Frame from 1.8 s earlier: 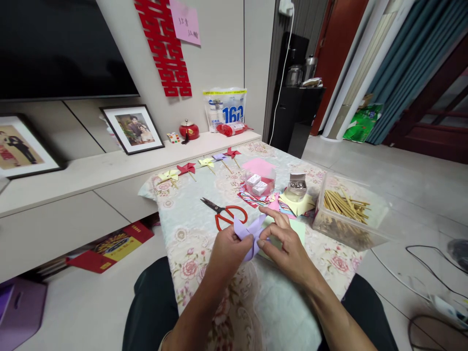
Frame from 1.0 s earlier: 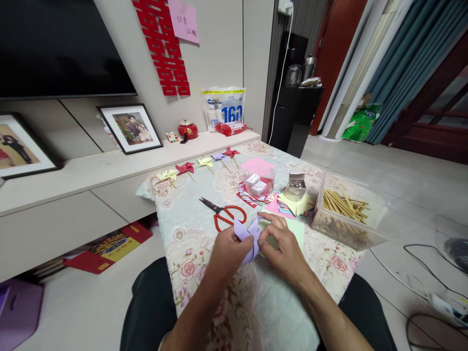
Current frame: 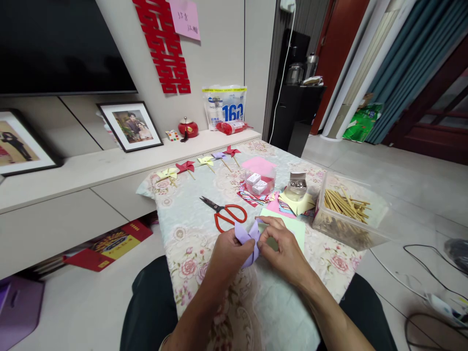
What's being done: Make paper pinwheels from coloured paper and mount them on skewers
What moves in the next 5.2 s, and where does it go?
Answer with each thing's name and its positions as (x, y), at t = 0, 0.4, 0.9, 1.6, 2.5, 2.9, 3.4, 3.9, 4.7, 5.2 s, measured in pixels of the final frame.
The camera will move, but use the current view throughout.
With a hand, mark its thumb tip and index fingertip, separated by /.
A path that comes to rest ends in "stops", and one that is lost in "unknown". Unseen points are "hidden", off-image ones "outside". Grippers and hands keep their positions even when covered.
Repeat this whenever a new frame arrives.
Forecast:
purple paper pinwheel: (249, 240) (250, 240) (251, 241) (254, 242) (258, 221) (258, 220) (258, 220) (257, 219) (246, 214) (248, 215)
left hand: (254, 242)/(248, 245) (252, 240)/(249, 240) (259, 244)/(258, 240) (261, 242)/(257, 242) (260, 220)/(257, 222) (260, 220)/(258, 223) (259, 220)/(257, 221) (257, 218)/(258, 220) (249, 215)/(247, 214) (251, 216)/(247, 216)
right hand: (262, 243)/(260, 249) (269, 225)/(269, 212) (258, 242)/(259, 211) (262, 243)/(263, 207) (293, 183)/(295, 178) (292, 186)/(293, 181) unknown

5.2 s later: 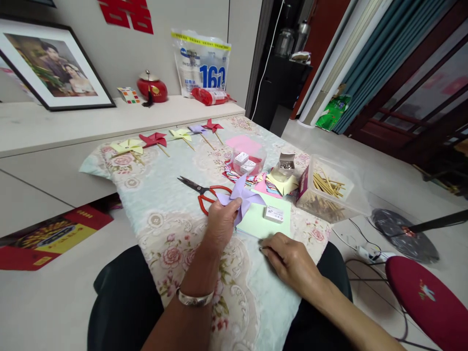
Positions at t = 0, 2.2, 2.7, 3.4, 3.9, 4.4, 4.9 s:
right hand: (268, 250)/(259, 250) (246, 253)/(244, 262) (247, 255)/(251, 256) (257, 239)/(252, 246) (254, 242)/(253, 243) (252, 244)/(251, 249) (262, 241)/(256, 246)

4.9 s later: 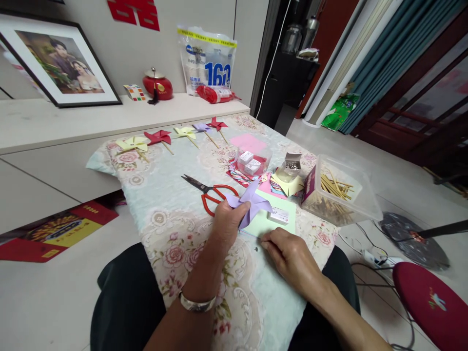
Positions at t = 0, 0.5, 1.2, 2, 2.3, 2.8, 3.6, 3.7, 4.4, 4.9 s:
metal thumbtack: (257, 250) hidden hidden (260, 212) (262, 211) (264, 211) (262, 210) (262, 210) hidden hidden
left hand: (251, 203)/(246, 205) (251, 203)/(247, 206) (256, 206)/(254, 206) (259, 209)/(254, 210) stops
right hand: (266, 244)/(260, 248) (259, 249)/(259, 254) (271, 214)/(270, 220) (265, 209)/(263, 215) (264, 210)/(264, 215) (265, 210)/(265, 216) (264, 208)/(265, 216) (264, 209)/(265, 215) (263, 210)/(265, 211) (262, 209)/(263, 211)

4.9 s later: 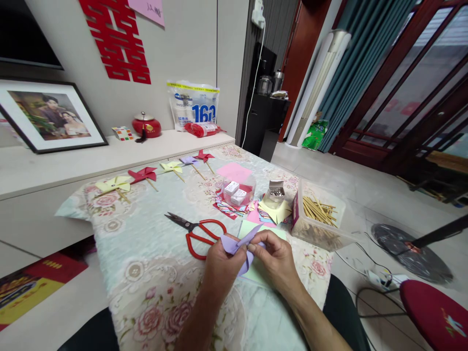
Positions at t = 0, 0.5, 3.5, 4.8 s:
purple paper pinwheel: (243, 245) (243, 245) (270, 272) (329, 304)
left hand: (245, 247)/(241, 251) (247, 246)/(243, 249) (338, 210)/(336, 213) (291, 245)/(271, 233)
right hand: (250, 246)/(251, 247) (250, 244)/(251, 245) (269, 298)/(259, 280) (341, 280)/(328, 302)

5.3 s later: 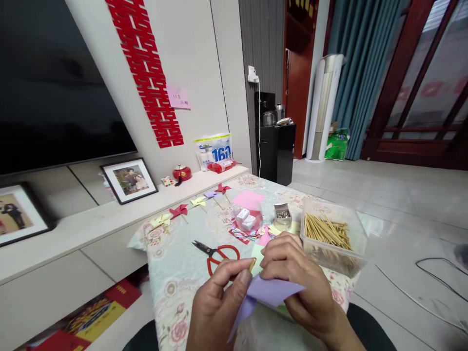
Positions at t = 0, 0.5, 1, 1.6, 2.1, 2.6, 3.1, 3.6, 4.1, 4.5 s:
left hand: (249, 272)/(250, 264) (253, 277)/(257, 265) (254, 277)/(256, 269) (253, 284)/(256, 270) (249, 285)/(260, 273) (251, 280)/(258, 274) (253, 281)/(260, 274) (251, 285)/(259, 275) (255, 277)/(257, 276) (256, 274)/(254, 276)

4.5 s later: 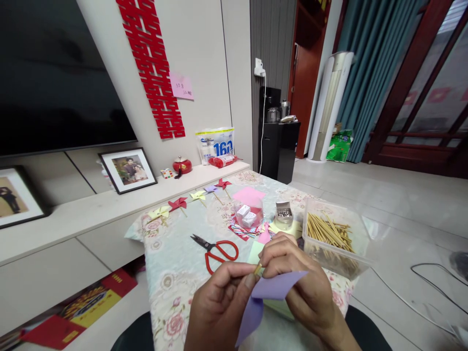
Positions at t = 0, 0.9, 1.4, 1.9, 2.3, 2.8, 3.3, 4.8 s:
left hand: (261, 275)/(258, 276) (258, 276)/(262, 278) (262, 277)/(262, 278) (256, 276)/(262, 279) (249, 281)/(258, 278) (253, 281)/(263, 281) (259, 274)/(259, 279) (254, 277)/(259, 288)

